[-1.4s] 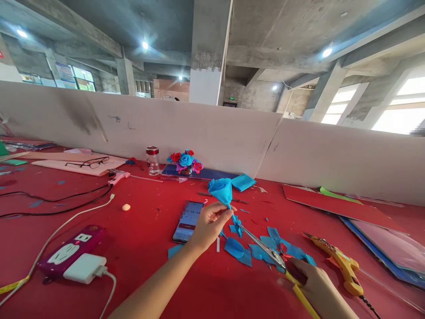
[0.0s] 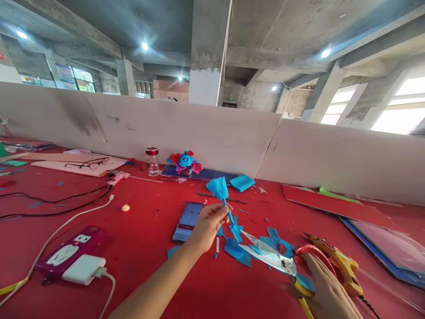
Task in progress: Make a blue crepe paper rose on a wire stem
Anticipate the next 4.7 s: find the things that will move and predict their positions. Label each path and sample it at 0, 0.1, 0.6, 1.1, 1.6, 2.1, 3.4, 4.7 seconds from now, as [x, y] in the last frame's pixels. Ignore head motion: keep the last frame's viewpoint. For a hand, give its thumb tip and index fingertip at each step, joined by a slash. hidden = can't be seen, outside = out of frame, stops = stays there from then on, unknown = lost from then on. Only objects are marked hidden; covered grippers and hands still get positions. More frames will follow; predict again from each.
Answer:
blue crepe paper rose on a stem: [219, 191] [217, 191] [214, 194] [212, 194] [212, 193] [218, 194] [216, 194] [231, 197]
scissors with red and yellow handles: [290, 266] [289, 266] [286, 262] [283, 260] [292, 256] [288, 260] [283, 262] [285, 262]
left hand: [228, 207]/[232, 210] [229, 208]/[232, 210] [231, 209]/[230, 212] [229, 208]/[229, 212] [228, 207]/[231, 209] [234, 211]/[235, 214] [232, 209]/[233, 215] [236, 215]/[243, 217]
right hand: [294, 280]/[293, 258] [293, 281]/[293, 261] [289, 275]/[288, 261] [280, 265]/[285, 264] [291, 271]/[291, 256] [291, 268]/[297, 264] [283, 270]/[287, 271] [294, 274]/[290, 261]

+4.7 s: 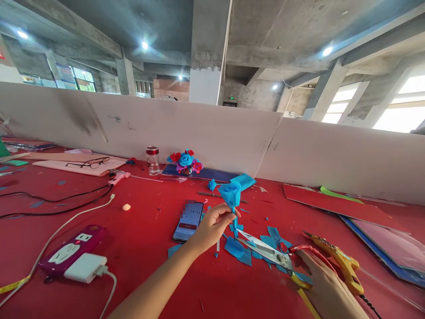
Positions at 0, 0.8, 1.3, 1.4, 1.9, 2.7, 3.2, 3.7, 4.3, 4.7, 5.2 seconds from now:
blue crepe paper rose on a stem: [231, 197] [235, 198] [236, 199] [233, 199] [241, 210] [239, 205] [224, 196] [227, 194] [235, 200] [236, 201] [228, 197]
scissors with red and yellow handles: [286, 261] [285, 260] [284, 260] [284, 260] [285, 259] [279, 258] [285, 249] [290, 264] [286, 270] stops
left hand: [236, 214]/[243, 216] [238, 215]/[239, 218] [236, 216]/[238, 219] [236, 215]/[237, 220] [239, 220]/[242, 222] [238, 218]/[243, 220] [231, 211]/[236, 213] [231, 210]/[239, 210] [236, 217]/[244, 218] [237, 218]/[243, 217] [235, 213]/[234, 219]
right hand: [295, 274]/[290, 260] [295, 268]/[293, 258] [291, 269]/[290, 258] [292, 269]/[290, 259] [289, 264]/[292, 261] [297, 276]/[289, 269] [300, 269]/[295, 266] [302, 290]/[296, 263] [308, 289]/[292, 264] [309, 290]/[292, 268] [297, 289]/[292, 275]

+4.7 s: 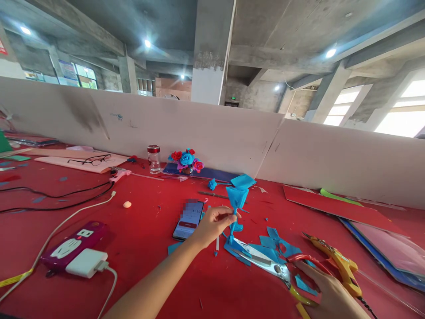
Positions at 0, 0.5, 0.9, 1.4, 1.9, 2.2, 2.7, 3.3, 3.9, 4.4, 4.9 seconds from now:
blue crepe paper rose on a stem: [236, 200] [228, 196] [230, 199] [223, 197] [220, 199] [220, 200] [218, 196] [227, 199] [226, 196] [289, 194] [300, 217]
scissors with red and yellow handles: [283, 272] [285, 271] [281, 267] [284, 265] [281, 261] [280, 259] [276, 259] [276, 253] [265, 256] [280, 260] [283, 265]
left hand: [237, 217]/[243, 217] [235, 212]/[234, 218] [235, 214]/[235, 219] [233, 211]/[236, 213] [232, 211]/[234, 213] [232, 211]/[234, 212] [230, 208]/[235, 209] [234, 213]/[239, 213] [229, 209]/[233, 209] [238, 215]/[245, 220] [244, 226]/[244, 222]
right hand: [307, 290]/[290, 268] [295, 289]/[290, 276] [291, 282]/[291, 277] [294, 280]/[295, 274] [295, 275]/[294, 265] [299, 281]/[296, 278] [296, 283]/[294, 285] [289, 273]/[290, 259] [281, 273]/[279, 273] [290, 274]/[287, 275] [290, 278]/[290, 280]

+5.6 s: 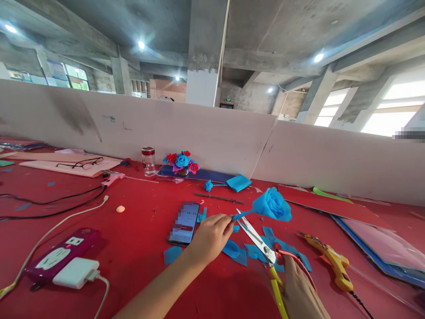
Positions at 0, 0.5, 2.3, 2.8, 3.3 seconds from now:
blue crepe paper rose on a stem: [269, 206] [252, 194] [255, 169] [264, 173] [263, 174]
scissors with red and yellow handles: [270, 254] [261, 244] [243, 233] [241, 222] [241, 218]
right hand: [278, 276]/[277, 256] [259, 266]/[270, 253] [233, 237]/[239, 256] [234, 230]/[239, 242] [233, 224]/[236, 239]

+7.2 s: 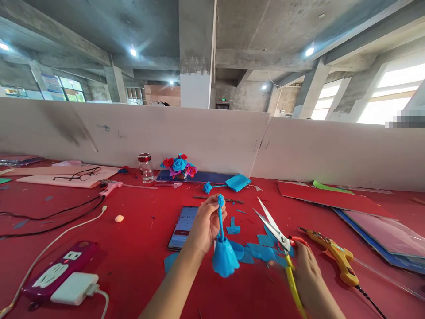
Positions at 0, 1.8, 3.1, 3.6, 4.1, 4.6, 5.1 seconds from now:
blue crepe paper rose on a stem: [224, 253] [233, 284] [236, 284] [242, 287] [237, 280] [249, 269] [242, 288]
left hand: [220, 203]/[221, 198] [249, 230]/[243, 234] [245, 226]/[247, 238] [248, 227]/[250, 241] [246, 220]/[246, 217] [239, 219]/[237, 233] [252, 232]/[254, 234]

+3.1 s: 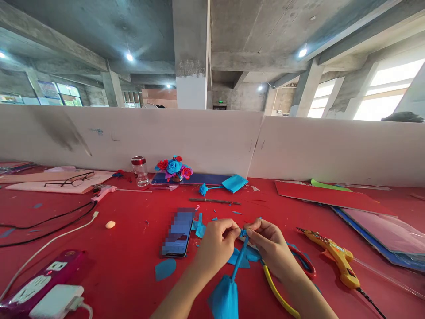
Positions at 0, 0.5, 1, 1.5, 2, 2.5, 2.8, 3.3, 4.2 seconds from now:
blue crepe paper rose on a stem: [227, 292] [233, 295] [229, 288] [242, 275] [234, 296] [238, 291] [238, 289] [243, 296] [238, 293]
left hand: [238, 229]/[240, 241] [240, 230]/[242, 245] [238, 222]/[240, 219] [232, 221]/[230, 237] [245, 235]/[248, 237] [234, 225]/[237, 234] [239, 229]/[240, 232] [241, 230]/[242, 222] [241, 233]/[247, 228]
right hand: [248, 229]/[253, 235] [251, 228]/[256, 232] [251, 226]/[256, 232] [265, 221]/[268, 222] [246, 230]/[250, 235] [243, 228]/[244, 231] [242, 230]/[244, 233] [245, 229]/[248, 232] [251, 227]/[250, 228]

